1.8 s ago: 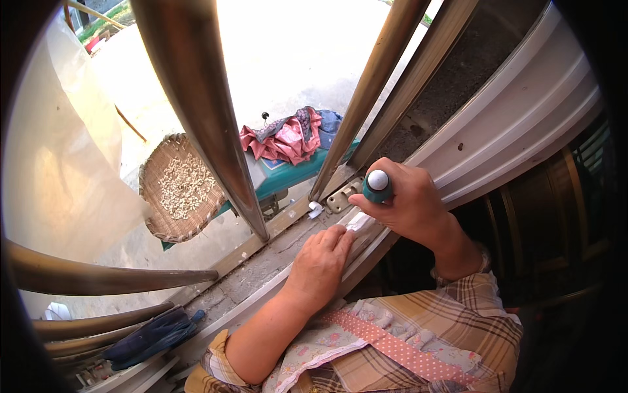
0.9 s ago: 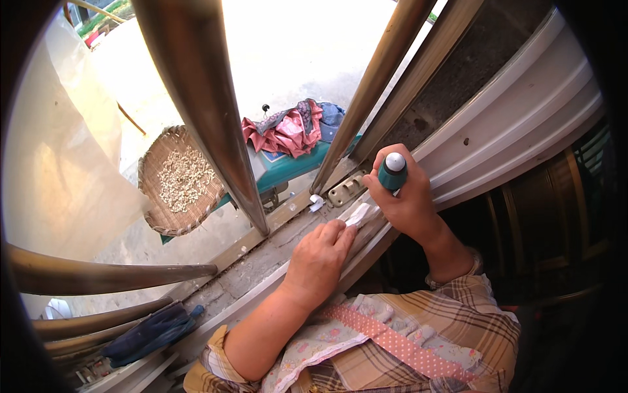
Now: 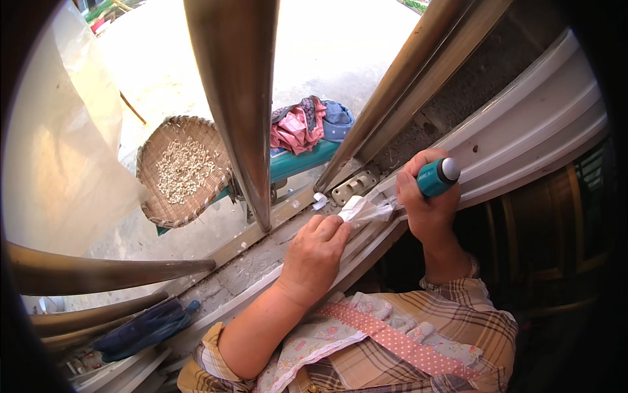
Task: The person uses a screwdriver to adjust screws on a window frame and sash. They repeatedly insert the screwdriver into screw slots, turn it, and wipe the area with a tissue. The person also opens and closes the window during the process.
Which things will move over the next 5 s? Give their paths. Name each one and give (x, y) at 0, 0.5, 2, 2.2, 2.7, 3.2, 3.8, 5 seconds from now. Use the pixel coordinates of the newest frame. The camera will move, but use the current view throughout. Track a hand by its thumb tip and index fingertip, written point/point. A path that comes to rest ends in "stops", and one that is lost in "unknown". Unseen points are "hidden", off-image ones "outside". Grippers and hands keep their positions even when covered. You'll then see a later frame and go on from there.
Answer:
teal-handled screwdriver: (425, 184) (428, 187) (413, 189) (402, 185) (388, 199) (398, 172) (388, 172) (412, 171)
right hand: (394, 175)/(410, 171) (398, 181)/(411, 176) (382, 183)/(396, 178) (377, 178)/(392, 171) (356, 195)/(372, 184) (367, 167)/(381, 160) (360, 165)/(372, 159) (376, 162)/(391, 157)

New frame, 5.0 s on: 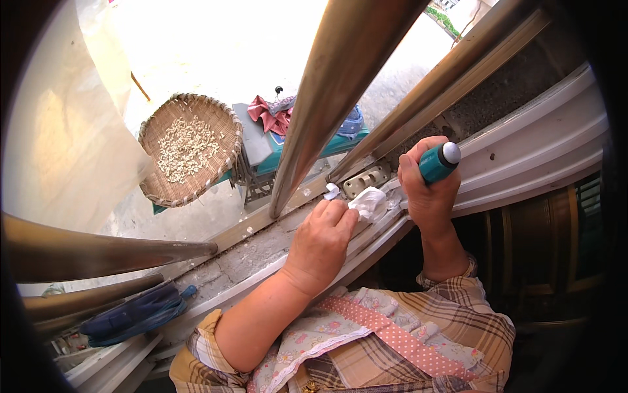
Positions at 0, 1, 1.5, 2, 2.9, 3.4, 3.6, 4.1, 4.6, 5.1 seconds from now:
teal-handled screwdriver: (429, 171) (414, 156) (381, 177) (375, 193) (457, 202) (436, 203) (419, 196) (425, 193) (406, 187) (391, 185)
white tissue: (368, 204) (367, 207) (354, 211) (344, 231) (359, 224) (357, 230) (357, 222) (365, 223) (338, 235) (324, 247)
left hand: (344, 226)/(355, 216) (348, 224)/(354, 216) (333, 224)/(342, 215) (333, 218)/(333, 218) (340, 229)/(350, 224) (341, 232)/(347, 228) (346, 238)/(346, 236) (352, 246)/(352, 242) (329, 253)/(331, 250) (318, 270)/(318, 266)
right hand: (394, 159)/(410, 155) (385, 149)/(397, 150) (350, 176)/(363, 166) (337, 195)/(353, 189) (429, 192)/(443, 184) (411, 197)/(424, 189) (397, 189)/(406, 184) (399, 191)/(402, 167) (377, 189)/(380, 170) (364, 193)/(358, 175)

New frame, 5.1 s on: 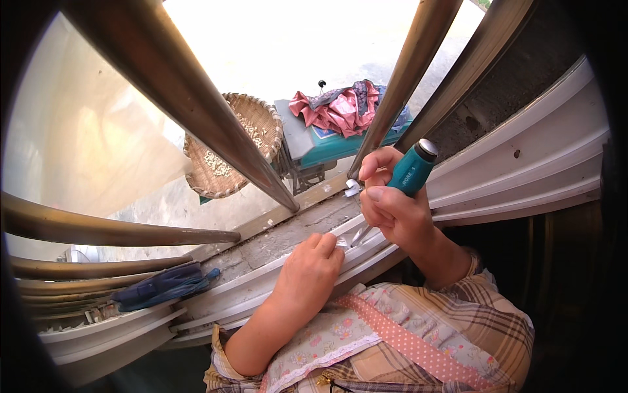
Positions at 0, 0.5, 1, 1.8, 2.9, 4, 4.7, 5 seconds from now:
teal-handled screwdriver: (401, 184) (385, 200) (357, 209) (301, 256) (304, 249) (342, 232) stops
white tissue: (342, 243) (325, 254) (304, 263) (253, 289) (255, 284) (287, 275) (302, 268) hidden
left hand: (333, 265)/(334, 261) (311, 277)/(318, 270) (290, 286)/(298, 278) (242, 295)/(249, 286) (249, 293)/(247, 286) (281, 279)/(275, 273) (304, 273)/(295, 265) (311, 275)/(305, 262)
right hand: (371, 191)/(366, 172) (352, 210)/(347, 192) (326, 224)/(320, 209) (271, 271)/(268, 261) (300, 269)/(284, 259) (333, 243)/(325, 241) (343, 233)/(334, 235) (341, 231)/(330, 238)

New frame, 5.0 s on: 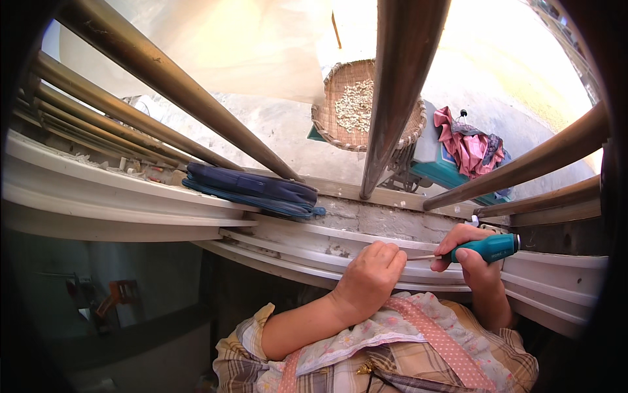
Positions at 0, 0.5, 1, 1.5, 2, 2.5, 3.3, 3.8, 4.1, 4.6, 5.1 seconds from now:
teal-handled screwdriver: (459, 253) (421, 249) (342, 239) (338, 248) (289, 243) (266, 241) (270, 238) (271, 239) (272, 242) (283, 240) (266, 240)
white tissue: hidden hidden hidden hidden hidden hidden (229, 235) (232, 231) (231, 232) (246, 248) (265, 255)
left hand: (396, 268)/(402, 255) (356, 259)/(361, 255) (292, 240)/(291, 238) (290, 243)/(292, 236) (246, 239)/(252, 230) (235, 232)/(239, 224) (222, 244)/(223, 241) (232, 227)/(223, 218) (234, 228)/(228, 222) (252, 259)/(250, 255) (273, 267)/(269, 263)
right hand: (459, 251)/(443, 250) (415, 247)/(401, 248) (325, 246)/(321, 239) (365, 257)/(353, 240) (302, 258)/(294, 240) (290, 256)/(279, 241) (295, 253)/(277, 236) (295, 252)/(285, 240) (294, 256)/(288, 245) (307, 257)/(304, 244) (288, 254)/(280, 240)

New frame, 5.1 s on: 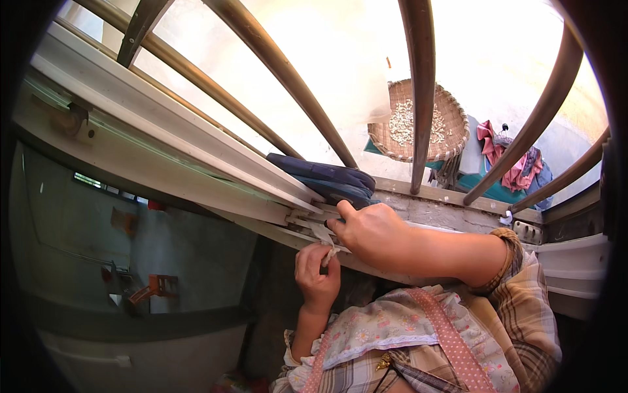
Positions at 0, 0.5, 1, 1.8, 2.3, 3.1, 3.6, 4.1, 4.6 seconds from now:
teal-handled screwdriver: (330, 224) (329, 218) (328, 216) (336, 221) (329, 217) (346, 214) (333, 219) (335, 226) (335, 225)
white tissue: (325, 242) (295, 243) (276, 247) (272, 250) (274, 252) (278, 253) (280, 253) (282, 257) (284, 263)
left hand: (331, 253)/(328, 248) (290, 264)/(288, 260) (257, 277)/(252, 272) (244, 268)/(240, 264) (251, 269)/(247, 265) (255, 268)/(253, 264) (259, 267)/(256, 262) (259, 271)/(256, 267) (262, 278)/(259, 273)
right hand: (347, 237)/(342, 224) (347, 226)/(333, 215) (345, 225)/(343, 218) (358, 238)/(340, 218) (346, 229)/(340, 217) (371, 225)/(355, 212) (351, 235)/(340, 218) (356, 240)/(335, 219) (354, 239)/(332, 217)

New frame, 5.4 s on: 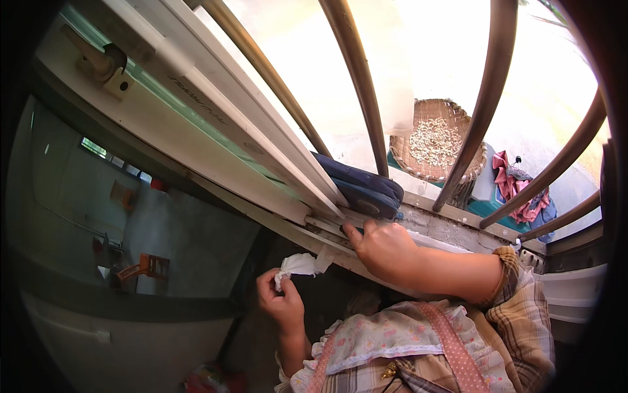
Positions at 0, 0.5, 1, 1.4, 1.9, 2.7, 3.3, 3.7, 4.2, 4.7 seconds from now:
teal-handled screwdriver: (345, 230) (345, 223) (360, 231) (350, 228) (377, 235) (451, 253) (455, 258) (456, 258) (457, 261) (461, 259)
white tissue: (299, 265) (310, 262) (317, 264) (318, 267) (310, 271) (294, 246) (401, 248) (398, 251) (345, 228) (406, 268)
left hand: (282, 276)/(279, 272) (293, 274)/(290, 269) (307, 272)/(303, 268) (307, 275)/(303, 272) (291, 283)/(287, 278) (275, 257)/(275, 249) (388, 255)/(406, 243) (390, 250)/(399, 244) (338, 228)/(339, 224) (394, 269)/(412, 259)
right hand: (368, 247)/(351, 225) (366, 243)/(347, 218) (383, 243)/(365, 222) (373, 243)/(355, 218) (397, 248)/(382, 225) (466, 272)/(464, 249) (469, 278)/(470, 253) (467, 279)/(471, 252) (468, 282)/(474, 254) (473, 278)/(476, 254)

